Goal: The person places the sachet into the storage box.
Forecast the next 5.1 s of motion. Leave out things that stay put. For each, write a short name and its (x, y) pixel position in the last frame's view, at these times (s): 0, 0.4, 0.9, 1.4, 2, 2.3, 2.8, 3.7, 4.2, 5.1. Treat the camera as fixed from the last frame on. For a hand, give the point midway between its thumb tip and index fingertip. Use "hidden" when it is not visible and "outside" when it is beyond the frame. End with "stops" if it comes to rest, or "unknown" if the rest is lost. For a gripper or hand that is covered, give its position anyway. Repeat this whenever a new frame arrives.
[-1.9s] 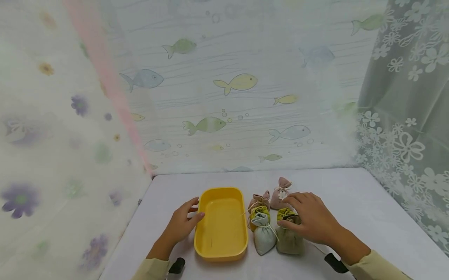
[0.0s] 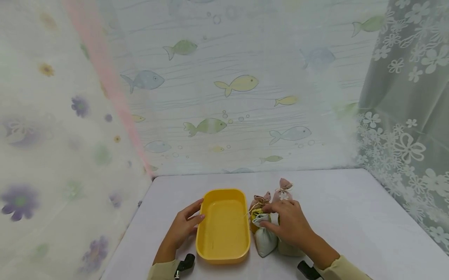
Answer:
pale blue-gray drawstring sachet: (265, 240) (266, 240) (262, 233) (258, 225) (242, 216) (230, 212) (222, 213) (215, 209) stops
right hand: (259, 218) (260, 221) (257, 217) (253, 208) (236, 199) (226, 197) (217, 198) (211, 195) (211, 195) (222, 197)

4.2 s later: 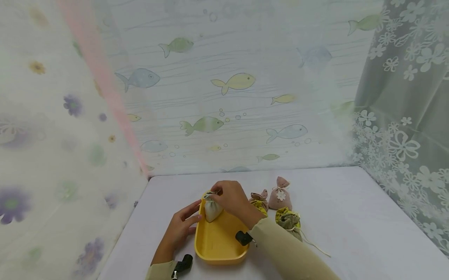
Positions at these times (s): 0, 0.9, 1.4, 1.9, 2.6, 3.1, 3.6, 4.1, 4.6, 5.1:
olive-khaki drawstring sachet: (291, 226) (291, 226) (291, 226) (291, 226) (291, 226) (291, 226) (298, 235) (296, 235) (292, 228) (290, 227)
right hand: (209, 194) (219, 197) (240, 204) (263, 208) (283, 209) (287, 218) (276, 217) (275, 217) (279, 210) (276, 211)

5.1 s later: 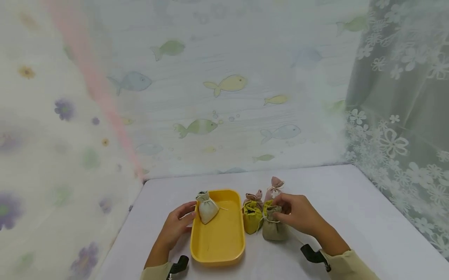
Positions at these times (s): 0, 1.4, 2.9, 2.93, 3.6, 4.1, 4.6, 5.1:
olive-khaki drawstring sachet: (274, 226) (260, 218) (234, 206) (234, 206) (228, 200) (227, 204) (228, 207) (227, 208)
right hand: (270, 211) (255, 202) (229, 190) (228, 190) (223, 186) (223, 191) (223, 193) (225, 195)

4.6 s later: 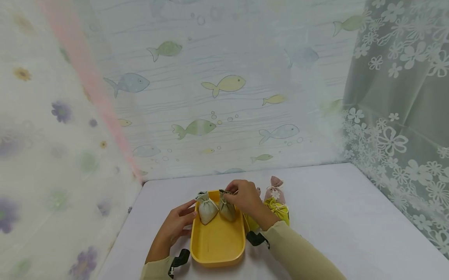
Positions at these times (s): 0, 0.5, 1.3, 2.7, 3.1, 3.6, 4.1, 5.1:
yellow drawstring sachet: (251, 222) (251, 222) (251, 222) (253, 219) (253, 218) (253, 214) (253, 211) (235, 211)
right hand: (223, 194) (224, 195) (242, 207) (248, 208) (251, 206) (251, 201) (251, 198) (232, 198)

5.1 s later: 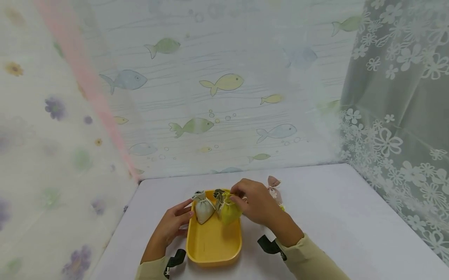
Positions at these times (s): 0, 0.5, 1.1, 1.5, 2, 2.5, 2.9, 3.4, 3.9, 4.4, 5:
yellow drawstring sachet: (230, 210) (221, 215) (215, 219) (211, 221) (207, 224) (205, 226) stops
right hand: (228, 197) (218, 202) (211, 205) (208, 206) (204, 209) (201, 211) (199, 214) (199, 215) (203, 215) (212, 210) (230, 212)

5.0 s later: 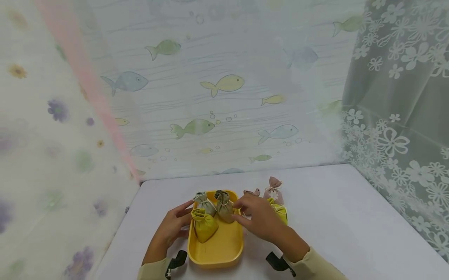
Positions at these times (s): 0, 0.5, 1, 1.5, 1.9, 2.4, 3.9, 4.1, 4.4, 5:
yellow drawstring sachet: (279, 213) (279, 213) (279, 213) (279, 213) (274, 212) (275, 215) (270, 214) (268, 213) (266, 209) (262, 213)
right hand: (231, 213) (250, 212) (263, 208) (265, 204) (267, 207) (268, 207) (269, 202) (268, 200) (263, 196) (258, 197)

